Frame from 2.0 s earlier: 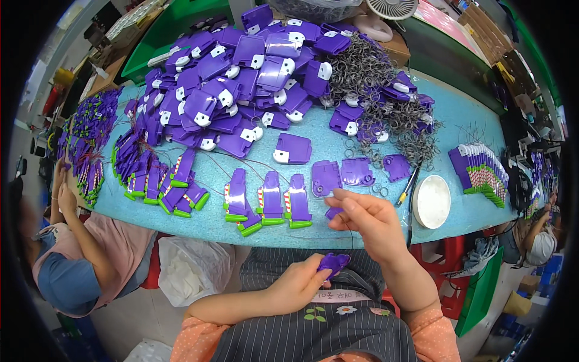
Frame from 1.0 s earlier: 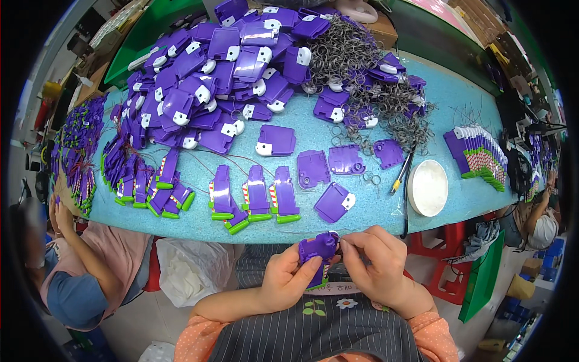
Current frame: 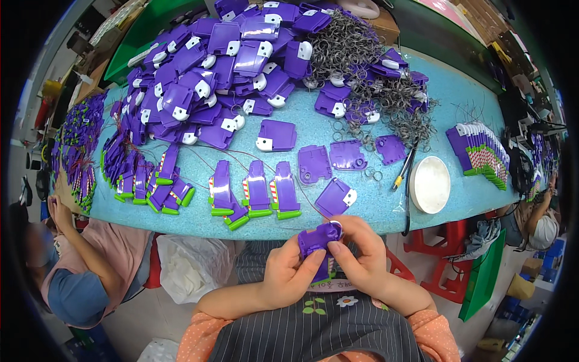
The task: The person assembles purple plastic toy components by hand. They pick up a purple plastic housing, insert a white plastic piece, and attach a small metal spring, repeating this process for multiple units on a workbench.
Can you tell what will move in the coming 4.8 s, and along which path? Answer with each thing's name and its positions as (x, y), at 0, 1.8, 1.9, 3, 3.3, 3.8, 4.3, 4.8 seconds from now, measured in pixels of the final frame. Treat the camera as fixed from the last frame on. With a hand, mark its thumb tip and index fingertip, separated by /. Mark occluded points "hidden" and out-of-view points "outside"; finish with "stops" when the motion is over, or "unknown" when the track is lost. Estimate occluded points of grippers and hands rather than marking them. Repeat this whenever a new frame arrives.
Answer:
purple housing base plate: (319, 238) (328, 186) (330, 184) (343, 262) (343, 249) (345, 260) (314, 277) (326, 267)
purple wing with green tip: (323, 268) (351, 229) (353, 228) (358, 275) (350, 279) (335, 290) (320, 301) (322, 300)
purple cover with white corner: (336, 198) (336, 198) (336, 198) (336, 198) (336, 198) (336, 198) (336, 198) (360, 261)
small metal spring: (369, 173) (377, 190) (377, 186) (431, 199) (423, 234) (361, 259) (325, 276) (335, 255)
left hand: (317, 252)/(323, 234) (332, 198)/(338, 180) (334, 197)/(339, 179) (337, 271)/(350, 250) (339, 265)/(352, 242) (336, 277)/(348, 256) (314, 293)/(329, 271) (325, 288)/(334, 257)
right hand: (334, 246)/(334, 219) (392, 193)/(391, 192) (391, 190)/(390, 190) (441, 205)/(441, 207) (425, 236)/(425, 235) (369, 258)/(370, 256) (343, 226)/(353, 203) (366, 255)/(364, 240)

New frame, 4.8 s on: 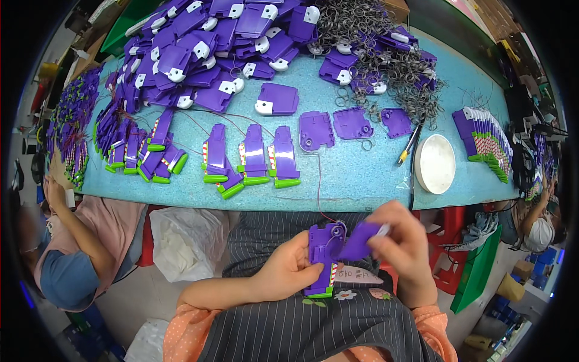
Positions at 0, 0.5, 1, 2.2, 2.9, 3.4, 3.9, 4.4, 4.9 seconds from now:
purple housing base plate: (326, 244) (334, 248) (341, 253) (325, 228) hidden hidden hidden hidden hidden
purple wing with green tip: (321, 281) (326, 282) (333, 278) (342, 238) (469, 141) stops
purple cover with white corner: (364, 239) (340, 245) (344, 249) (327, 224) (460, 121) stops
purple housing base plate: hidden hidden hidden hidden hidden (299, 187) (318, 226) (246, 179) (272, 177)
purple cover with white corner: (277, 100) (277, 100) (277, 100) (277, 100) (282, 100) (307, 183) (325, 226) (352, 163) (352, 163)
purple wing with green tip: (284, 157) (284, 157) (284, 157) (284, 157) (284, 157) (284, 157) (284, 157) (285, 153) (293, 218)
left hand: (324, 267)/(334, 235) (336, 266)/(344, 241) (334, 261)/(337, 242) (328, 233)/(329, 219) (290, 109)/(264, 91) (297, 215)/(297, 151) (310, 244)/(319, 198) (237, 179)/(252, 169) (259, 186)/(278, 168)
right hand: (370, 233)/(369, 216) (346, 244)/(343, 222) (354, 248)/(362, 239) (336, 248)/(339, 241) (465, 127)/(470, 126) (468, 122)/(479, 125) (321, 255)/(332, 199) (299, 203)/(291, 162) (326, 233)/(312, 215)

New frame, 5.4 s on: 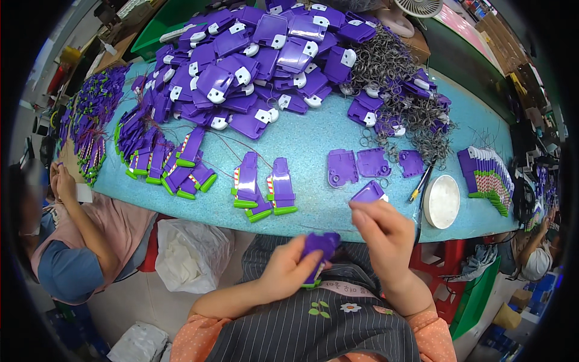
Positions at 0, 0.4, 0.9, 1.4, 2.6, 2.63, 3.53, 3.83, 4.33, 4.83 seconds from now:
purple housing base plate: (321, 246) (320, 246) (342, 267) (327, 250) (308, 245) (309, 246) (304, 236) (308, 223) (330, 214) (328, 213)
purple wing with green tip: (313, 274) (328, 277) hidden hidden (316, 278) (317, 278) (318, 270) hidden hidden hidden
utility knife with yellow end: (421, 183) (421, 183) (421, 183) (421, 183) (421, 183) (421, 183) (421, 183) (415, 192) (410, 202) (360, 241)
left hand: (318, 255)/(323, 244) (319, 260)/(328, 239) (332, 275)/(341, 258) (326, 259)/(323, 238) (311, 259)/(312, 237) (312, 259)/(312, 238) (305, 251)/(308, 225) (302, 235)/(304, 213) (302, 229)/(319, 214) (302, 224)/(314, 210)
right hand: (359, 217)/(355, 200) (346, 246)/(350, 233) (347, 237)/(351, 228) (336, 253)/(333, 234) (328, 252)/(329, 244) (328, 252)/(329, 244) (366, 233)/(372, 219) (394, 218)/(410, 204) (404, 224)/(411, 220) (364, 249)/(367, 241)

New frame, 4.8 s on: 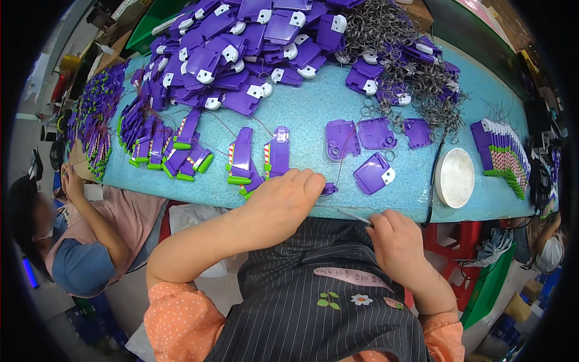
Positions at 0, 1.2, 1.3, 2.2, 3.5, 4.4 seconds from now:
purple housing base plate: (328, 189) (328, 191) (328, 192) (335, 197) (342, 222) (332, 229)
purple wing with green tip: hidden hidden hidden (339, 241) (339, 260) (332, 258)
utility knife with yellow end: (364, 220) (350, 205) (348, 205) (414, 165) (422, 160) (422, 160)
left hand: (301, 202)/(312, 187) (302, 206)/(316, 184) (301, 207)/(316, 184) (337, 211)/(344, 190) (340, 234)/(350, 211) (328, 243)/(332, 220)
right hand: (369, 228)/(372, 220) (367, 217)/(370, 214) (367, 218)/(370, 214) (412, 196)/(426, 165) (349, 233)/(339, 212) (346, 237)/(345, 218)

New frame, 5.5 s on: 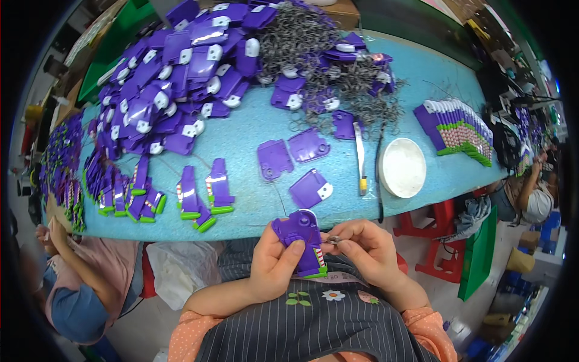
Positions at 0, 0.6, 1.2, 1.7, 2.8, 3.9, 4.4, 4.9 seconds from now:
purple housing base plate: (297, 230) (317, 254) (327, 278) (303, 277) (310, 250) (284, 224) (300, 233) (311, 263)
purple cover with white corner: (310, 189) (310, 189) (310, 189) (310, 189) (313, 245) (285, 220) (301, 229) (299, 236)
purple wing with green tip: (311, 262) (318, 286) (322, 307) (302, 302) (304, 284) (314, 241) (317, 251) hidden
small metal spring: (333, 239) (420, 185) (342, 277) (313, 273) hidden hidden hidden hidden
left hand: (300, 244)/(305, 223) (315, 270)/(323, 244) (321, 296)/(332, 272) (298, 292)/(311, 273) (310, 266)/(310, 248) (291, 231)/(290, 216) (300, 237)/(298, 226) (312, 266)/(317, 249)
right hand: (344, 241)/(340, 240) (428, 190)/(429, 193) (353, 278)/(352, 275) (326, 214)/(330, 209) (323, 245)/(320, 222) (321, 260)/(326, 246) (315, 254)/(316, 243) (325, 255)/(312, 228)

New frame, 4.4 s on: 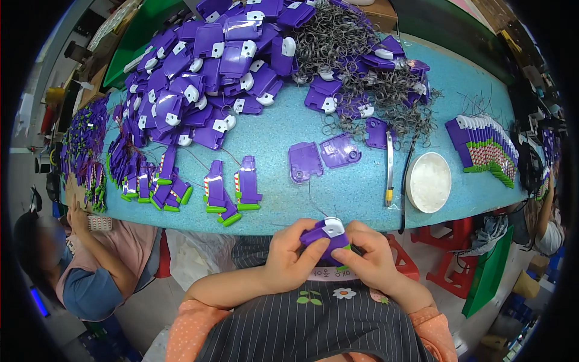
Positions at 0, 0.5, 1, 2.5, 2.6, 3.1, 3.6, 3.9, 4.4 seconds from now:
purple housing base plate: (323, 237) (331, 269) (318, 254) hidden hidden hidden hidden hidden hidden
purple cover with white corner: (325, 233) (323, 241) (320, 250) hidden hidden hidden hidden hidden hidden
purple housing base plate: hidden hidden hidden (310, 236) (308, 236) (218, 200) (265, 193) (297, 234) (284, 215)
purple cover with white corner: hidden hidden hidden (310, 237) (306, 238) (322, 203) stops
purple wing with green tip: (247, 183) (247, 183) (247, 183) (247, 183) (247, 183) (249, 178) (279, 231) (281, 270) (287, 246)
left hand: (323, 242)/(323, 231) (330, 271)/(338, 255) (323, 259)/(325, 246) (303, 255)/(311, 218) (300, 249)/(306, 216) (210, 200)/(221, 191) (252, 199)/(272, 182) (288, 235)/(304, 227) (281, 229)/(293, 208)
right hand: (334, 258)/(337, 248) (345, 264)/(337, 236) (332, 258)/(336, 245) (315, 257)/(320, 212) (315, 255)/(321, 214) (270, 216)/(254, 192) (312, 250)/(299, 229) (336, 175)/(324, 156) (318, 221)/(314, 212)

